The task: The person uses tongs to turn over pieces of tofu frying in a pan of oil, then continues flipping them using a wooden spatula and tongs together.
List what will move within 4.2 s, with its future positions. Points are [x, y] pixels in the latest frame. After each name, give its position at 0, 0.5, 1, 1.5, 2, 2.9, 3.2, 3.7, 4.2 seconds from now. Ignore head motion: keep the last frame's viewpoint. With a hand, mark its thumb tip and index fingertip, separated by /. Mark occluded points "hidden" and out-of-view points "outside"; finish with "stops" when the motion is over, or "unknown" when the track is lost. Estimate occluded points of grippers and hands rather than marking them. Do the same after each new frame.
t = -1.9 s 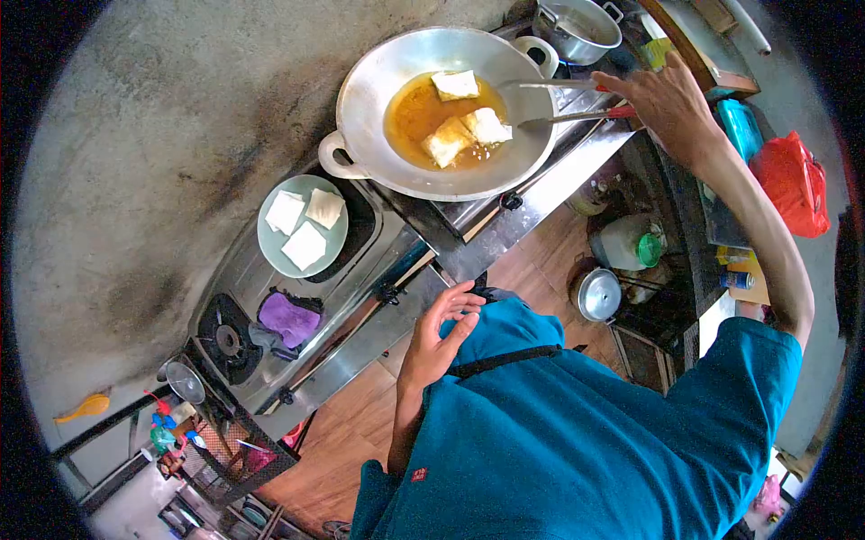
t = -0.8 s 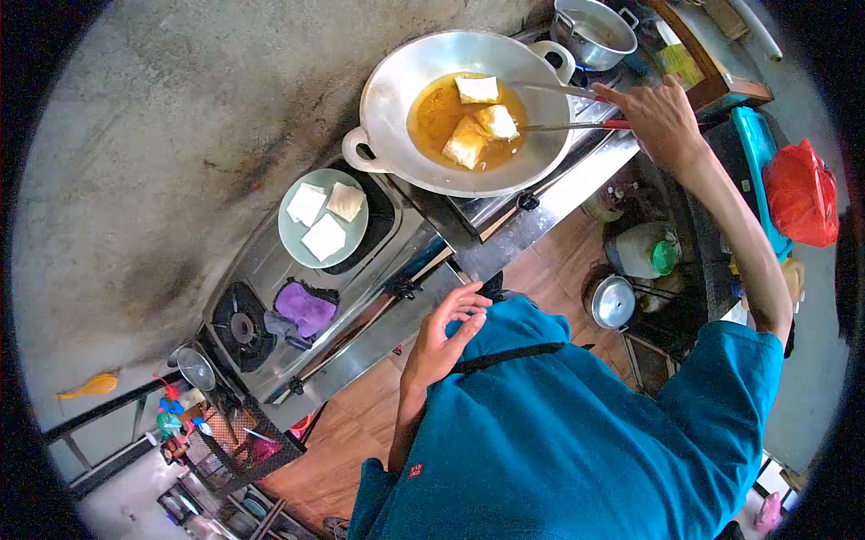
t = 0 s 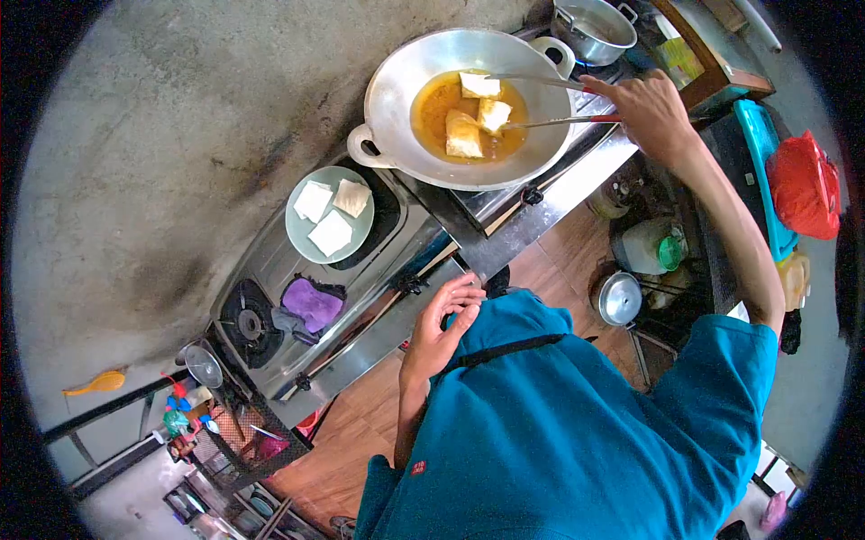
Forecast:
metal tongs with red handles: [568, 101] [565, 121] [561, 112] [548, 118] [556, 119] [560, 111] [565, 125] [537, 126] [529, 103]
large tofu piece: [464, 134] [460, 136] [460, 136] [460, 135] [460, 135] [452, 133] [454, 133] [442, 134] [443, 132]
left hand: [479, 308]/[472, 276] [475, 313]/[468, 281] [477, 316]/[470, 283] [472, 313]/[464, 282] [462, 309]/[454, 277] [459, 300]/[451, 270] [461, 302]/[453, 271] [453, 310]/[446, 279] [452, 308]/[445, 277]
right hand: [621, 100]/[584, 74] [624, 139]/[588, 97] [604, 134]/[578, 91] [587, 141]/[568, 102] [605, 140]/[583, 98] [619, 125]/[596, 93] [614, 140]/[591, 104] [589, 139]/[566, 100] [587, 113]/[578, 98]

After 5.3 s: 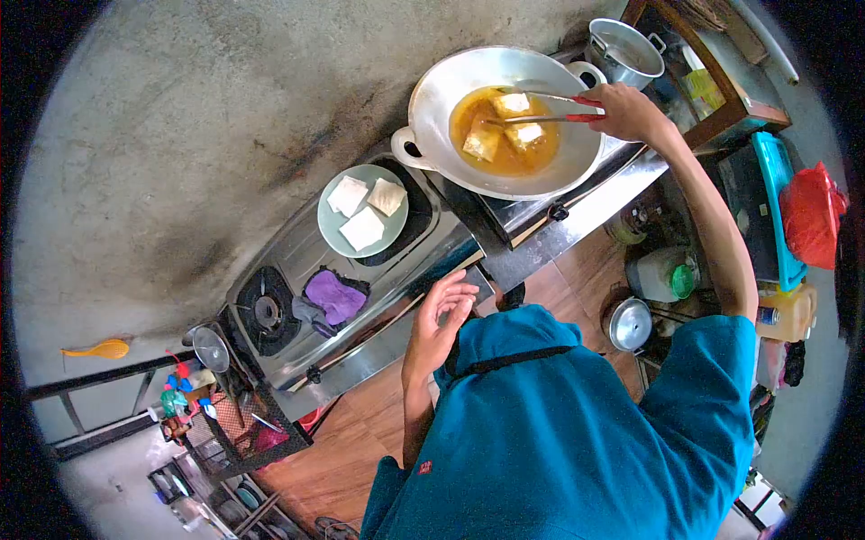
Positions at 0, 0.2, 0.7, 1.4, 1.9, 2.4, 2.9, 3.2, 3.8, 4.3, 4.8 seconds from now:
metal tongs with red handles: [560, 108] [570, 104] [584, 146] [559, 143] [571, 152] [578, 140] [564, 129] [573, 131] [572, 151] [561, 144] [558, 128]
large tofu piece: [482, 139] [483, 137] [484, 136] [478, 121] [479, 126] [479, 120] [477, 125] stops
left hand: [470, 300]/[464, 273] [468, 300]/[463, 273] [476, 299]/[471, 273] [482, 302]/[477, 275] [476, 302]/[471, 273] [471, 304]/[466, 276] [471, 305]/[463, 276] [463, 301]/[457, 273] [454, 282]/[447, 254] [450, 289]/[444, 262] [447, 288]/[442, 261]
right hand: [597, 124]/[584, 101] [608, 124]/[594, 95] [628, 170]/[607, 133] [597, 171]/[586, 136] [613, 180]/[596, 143] [615, 167]/[602, 133] [604, 156]/[589, 123] [617, 163]/[604, 127] [622, 172]/[625, 170] [597, 150]/[605, 169] [607, 146]/[615, 158]

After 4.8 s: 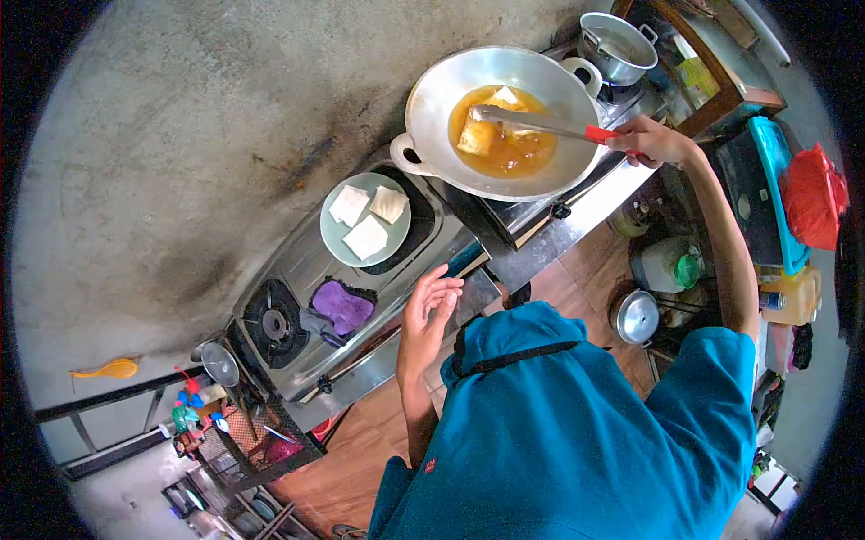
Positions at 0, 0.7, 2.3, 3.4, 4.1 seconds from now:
metal tongs with red handles: [557, 127] [544, 116] [576, 119] [561, 144] [564, 139]
right hand: [606, 142]/[614, 153] [581, 134]/[569, 109] [626, 139]/[622, 119] [600, 146]/[609, 162] [598, 146]/[617, 163]

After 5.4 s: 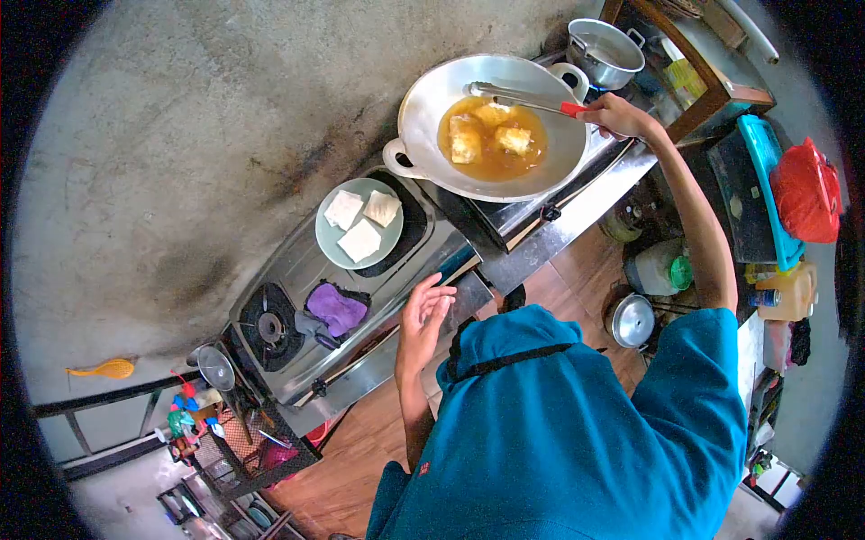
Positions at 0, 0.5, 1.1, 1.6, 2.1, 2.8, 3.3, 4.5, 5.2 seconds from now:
metal tongs with red handles: [538, 103] [542, 108] [574, 121] [555, 125] [533, 152] [535, 145] [537, 146] [555, 123] [515, 166]
right hand: [576, 113]/[588, 126] [580, 119]/[592, 134] [605, 132]/[630, 153] [600, 140]/[617, 161] [573, 164]/[590, 180] [572, 147]/[588, 167] [580, 153]/[585, 166] [590, 146]/[595, 136] [550, 200]/[563, 189]

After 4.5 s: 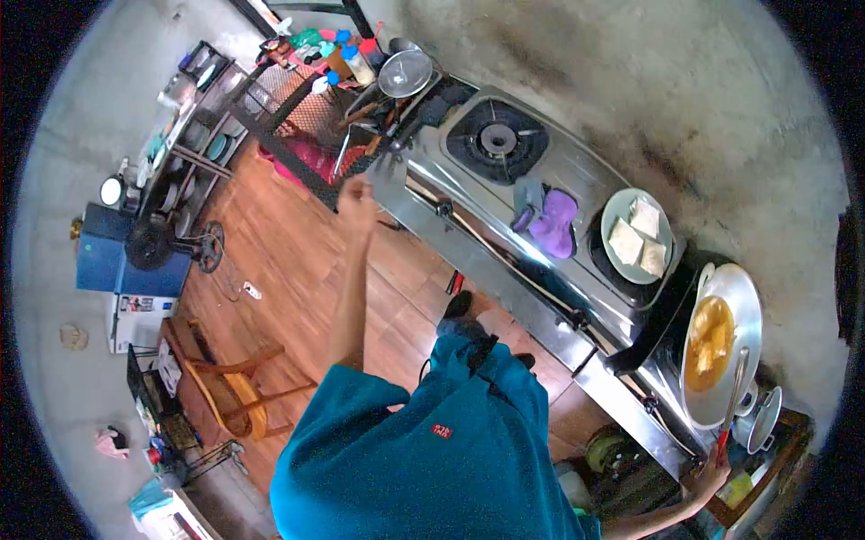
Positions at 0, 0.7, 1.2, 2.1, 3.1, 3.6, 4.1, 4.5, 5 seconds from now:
metal tongs with red handles: [731, 405] [714, 388] [713, 380] [707, 370] [704, 395] [706, 393] [713, 412] [726, 395] [762, 376]
wooden spatula: hidden [386, 125] [379, 138] [355, 135] [360, 148] [360, 120] [360, 91] [455, 88] [744, 353]
left hand: [366, 184]/[363, 179] [381, 149]/[380, 154] [378, 160]/[383, 163] [354, 151]/[350, 153] [361, 169]/[364, 172] [354, 142]/[352, 146] [312, 194]/[319, 193] [405, 133]/[414, 137] [725, 362]/[710, 349]
right hand: [719, 437]/[721, 437] [697, 423]/[699, 428] [698, 425]/[687, 433] [690, 413]/[680, 419] [682, 438]/[673, 445] [688, 437]/[678, 439] [681, 457]/[680, 461] [715, 440]/[702, 444] [760, 414]/[752, 420]

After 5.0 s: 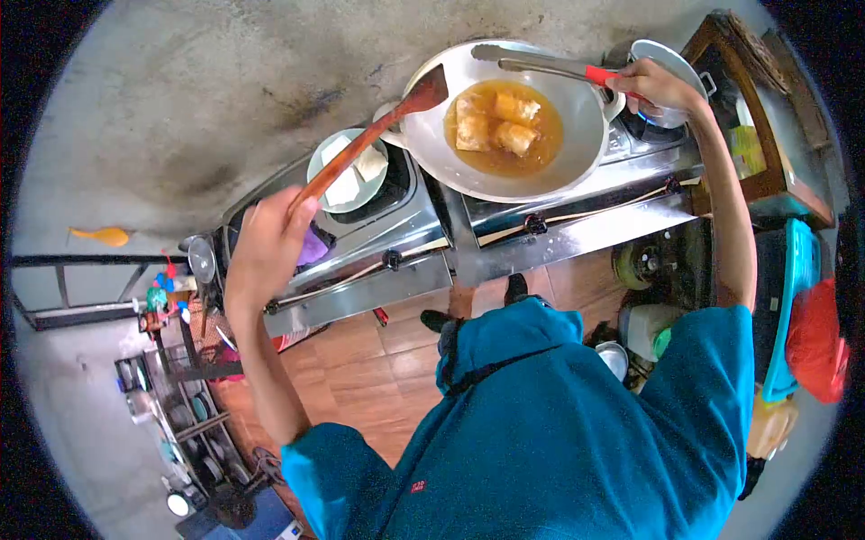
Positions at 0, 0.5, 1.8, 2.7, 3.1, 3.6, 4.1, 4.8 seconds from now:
metal tongs with red handles: [554, 65] [554, 63] [570, 91] [571, 94] [571, 97] [573, 107] [568, 101] [546, 87]
wooden spatula: [362, 140] [416, 159] [426, 126] [444, 140] [412, 109] [420, 105] [415, 110] [387, 113]
left hand: [315, 198]/[310, 209] [375, 186]/[364, 190] [377, 145]/[370, 143] [401, 156]/[394, 154] [369, 131]/[360, 130] [380, 121]/[372, 122] [369, 128]/[364, 130] [341, 142]/[335, 140]
right hand: [610, 82]/[621, 97] [602, 74]/[619, 88] [604, 88]/[619, 108] [600, 94]/[614, 111] [605, 96]/[614, 113] [606, 106]/[610, 123] [603, 100]/[615, 122] [591, 81]/[587, 78]

